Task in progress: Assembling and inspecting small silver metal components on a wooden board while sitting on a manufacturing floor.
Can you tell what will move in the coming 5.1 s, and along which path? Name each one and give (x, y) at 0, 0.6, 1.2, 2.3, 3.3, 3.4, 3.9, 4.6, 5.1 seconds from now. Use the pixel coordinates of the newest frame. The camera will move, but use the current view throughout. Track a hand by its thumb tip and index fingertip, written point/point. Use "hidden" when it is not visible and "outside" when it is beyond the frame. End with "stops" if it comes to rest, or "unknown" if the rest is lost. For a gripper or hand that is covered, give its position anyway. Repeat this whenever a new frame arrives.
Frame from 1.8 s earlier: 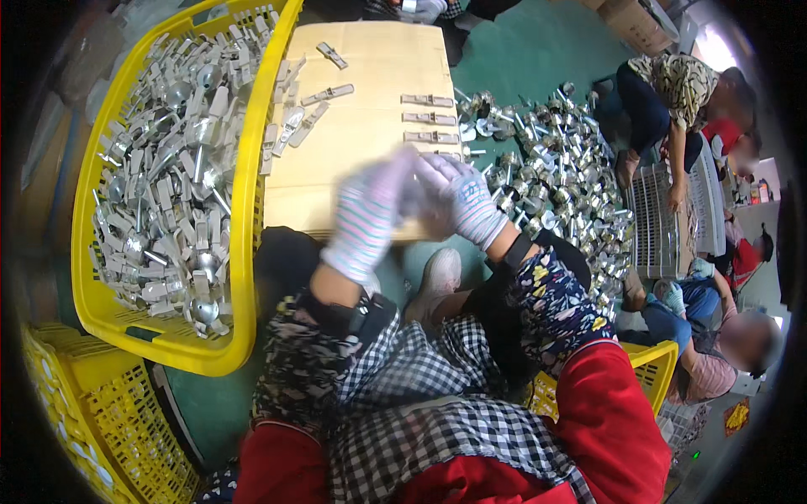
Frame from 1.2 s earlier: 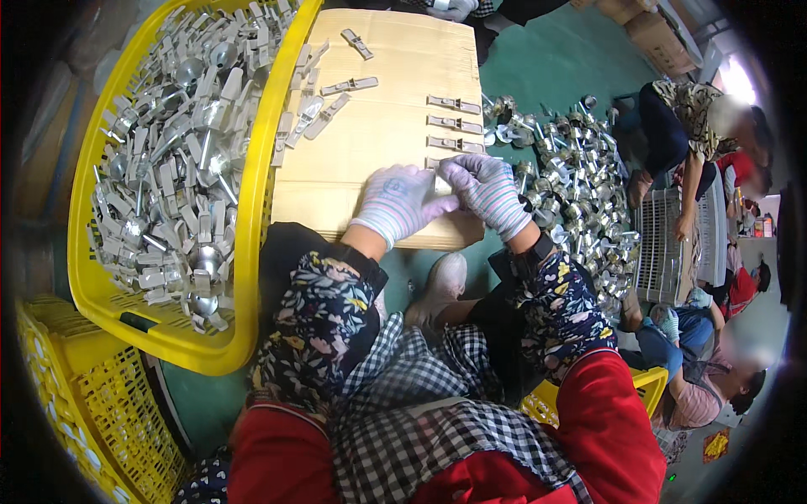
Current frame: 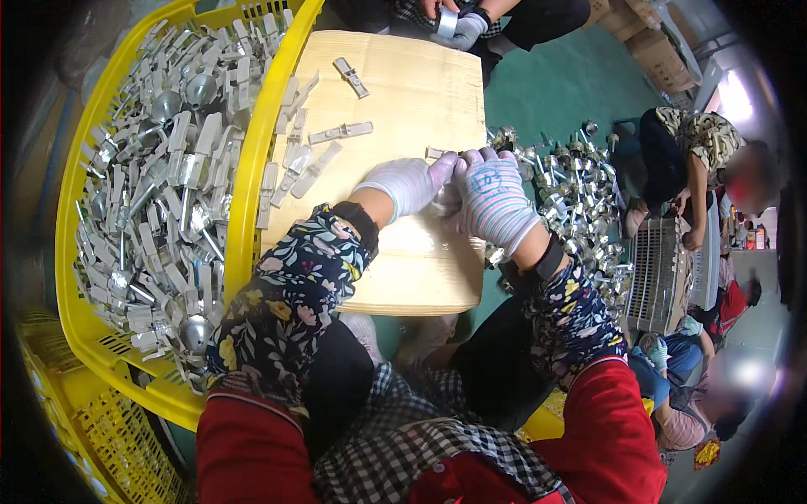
silver metal hub with shaft: (448, 198) (451, 203) (451, 197) hidden (446, 113) (448, 103) hidden hidden hidden
left hand: (448, 160)/(425, 187) (451, 183)/(441, 177) (452, 160)/(438, 187) (452, 159)/(440, 166) (454, 81)/(434, 97) (453, 71)/(431, 86) (437, 107)/(422, 121) (425, 253)/(418, 246) (429, 203)/(422, 200)
right hand: (458, 207)/(466, 170) (461, 192)/(464, 154) (460, 217)/(460, 166) (450, 200)/(453, 152) (457, 116)/(458, 90) (458, 99)/(461, 65) (451, 147)/(452, 117) (442, 302)/(454, 262) (447, 234)/(448, 206)

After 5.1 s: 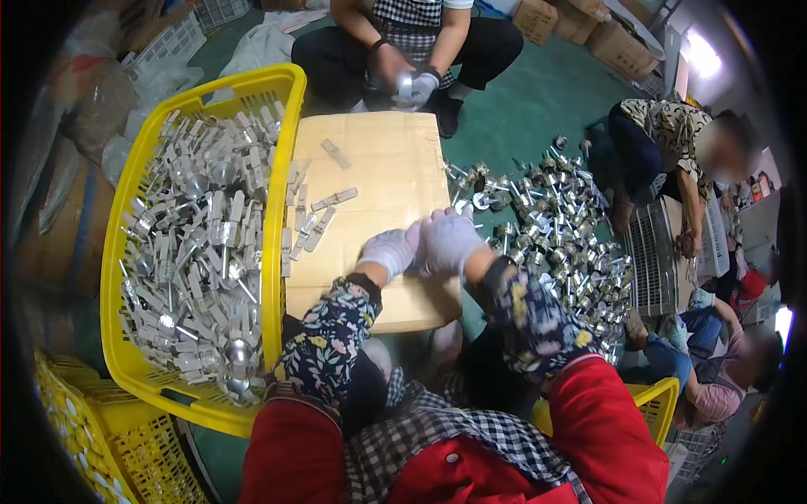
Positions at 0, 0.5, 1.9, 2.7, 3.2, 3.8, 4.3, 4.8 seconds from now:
silver metal hub with shaft: hidden (419, 227) (416, 161) (415, 184) (417, 229) (349, 345) (420, 437) (453, 372)
left hand: (415, 237)/(411, 236) (410, 206)/(408, 208) (415, 139)/(407, 152) (406, 193)/(403, 175) (414, 264)/(422, 264) (362, 378)/(390, 359) (404, 457)/(409, 469) (437, 414)/(442, 344)
right hand: (432, 259)/(432, 237) (424, 235)/(428, 191) (425, 172)/(430, 143) (432, 193)/(433, 171) (552, 245)/(478, 196) (455, 372)/(464, 342) (474, 452)/(379, 388) (413, 392)/(443, 350)

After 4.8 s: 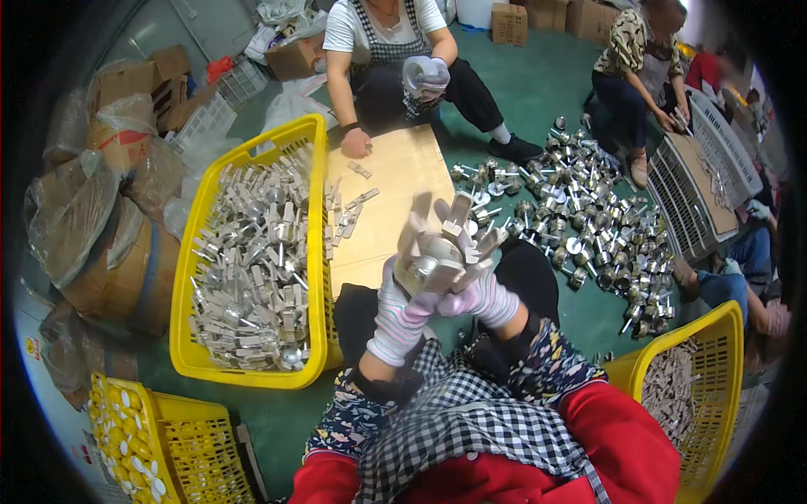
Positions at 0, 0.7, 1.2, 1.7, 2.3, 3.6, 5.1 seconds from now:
silver metal hub with shaft: (438, 258) (425, 255) (434, 262) (437, 263) (419, 261) (440, 274) (431, 249)
left hand: (423, 285)/(425, 240) (419, 297)/(390, 209) (416, 291)/(417, 229) (412, 281)/(422, 237) (409, 266)/(428, 236) (434, 288)/(417, 266) (401, 262)/(448, 269)
right hand: (417, 295)/(420, 234) (400, 307)/(437, 217) (462, 252)/(426, 231) (470, 243)/(431, 233) (423, 296)/(428, 216) (497, 219)/(435, 225) (461, 251)/(428, 235)

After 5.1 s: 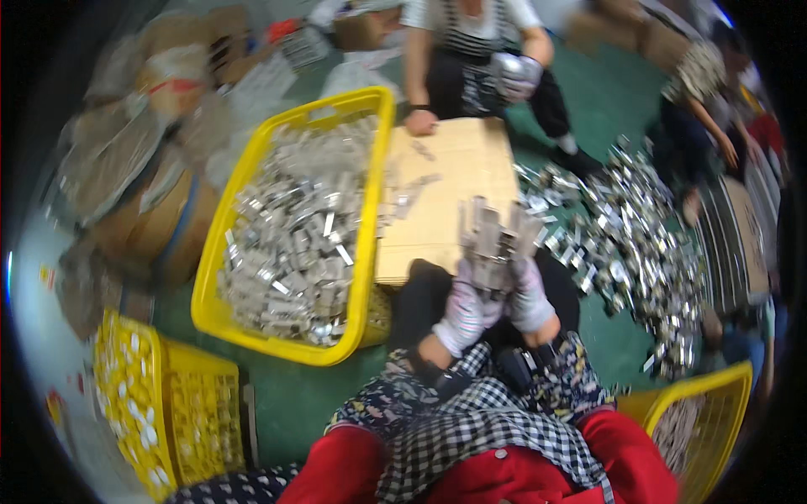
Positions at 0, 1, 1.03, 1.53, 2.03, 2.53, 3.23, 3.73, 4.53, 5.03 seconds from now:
silver metal hub with shaft: (492, 252) (250, 288) (246, 291) hidden hidden hidden hidden hidden hidden hidden
left hand: (457, 259)/(502, 275) (258, 289)/(248, 295) (265, 291)/(243, 297) (394, 149)/(408, 166) (444, 112)/(451, 131) (459, 102)/(470, 127) (480, 147)/(483, 159) (465, 268)/(467, 278) (438, 248)/(449, 257) (449, 253)/(447, 267)
right hand: (525, 261)/(488, 235) (481, 289)/(475, 296) (482, 293)/(477, 299) (549, 285)/(546, 277) (576, 295)/(569, 289) (583, 286)/(576, 284) (578, 285)/(572, 279) (664, 329)/(677, 300) (616, 443)/(645, 425) (622, 444)/(640, 436)

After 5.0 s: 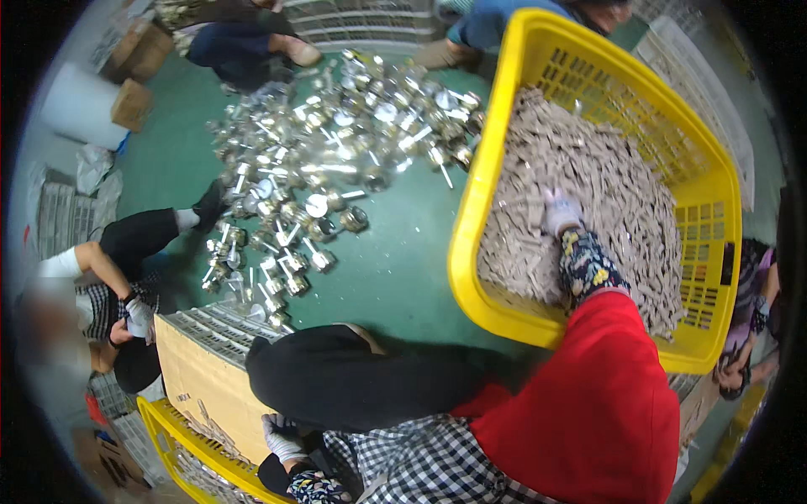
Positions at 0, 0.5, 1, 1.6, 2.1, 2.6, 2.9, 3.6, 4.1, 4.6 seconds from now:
handful of grey clips: (555, 202) (542, 213) (600, 129) (223, 438) stops
handful of grey clips: hidden hidden hidden hidden hidden hidden hidden (512, 249) (547, 166) (243, 435)
left hand: (263, 416)/(275, 422) (269, 407)/(282, 412) (280, 400)/(289, 399) (296, 346)/(300, 346) (274, 353)/(285, 351) (283, 403)/(291, 394) (267, 414)/(280, 427) (265, 415)/(279, 428) (276, 416)/(286, 411) (278, 385)/(286, 379)
right hand: (544, 222)/(545, 190) (530, 223)/(531, 214) (601, 126)/(603, 109) (212, 408)/(206, 405) (196, 404)/(178, 394) (502, 125)/(501, 97) (525, 218)/(543, 181) (506, 261)/(513, 243) (525, 179)/(521, 163) (239, 437)/(242, 435)

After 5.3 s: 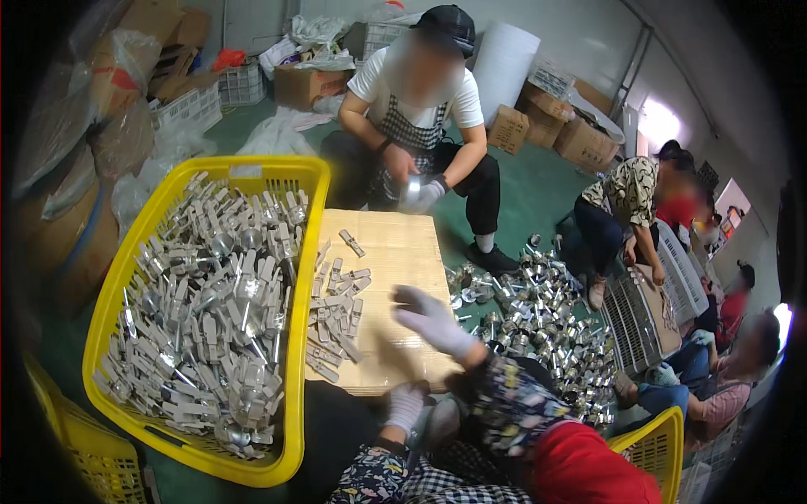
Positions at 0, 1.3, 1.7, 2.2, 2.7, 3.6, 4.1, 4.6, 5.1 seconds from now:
strip of clear tape: hidden (413, 312) (418, 315) (409, 323) (417, 315) (400, 340) (401, 360) (406, 298) (426, 335)
handful of grey clips: hidden hidden hidden outside (667, 475) (350, 299) (337, 299) stops
flat grey clip: hidden hidden hidden hidden hidden hidden (354, 354) (368, 349) (464, 348)
left hand: (423, 383)/(427, 385) (404, 377)/(402, 386) (407, 379)/(406, 388) (407, 378)/(405, 387) (414, 378)/(415, 386) (444, 397)/(444, 401) (433, 387)/(433, 398) (417, 393)/(422, 387) (434, 385)/(436, 391)
right hand: (402, 316)/(404, 291) outside (570, 496)/(570, 498) outside (662, 472)/(669, 462) (359, 274)/(356, 279) (373, 285)/(372, 279) (377, 356)/(385, 352) (479, 351)/(475, 349)

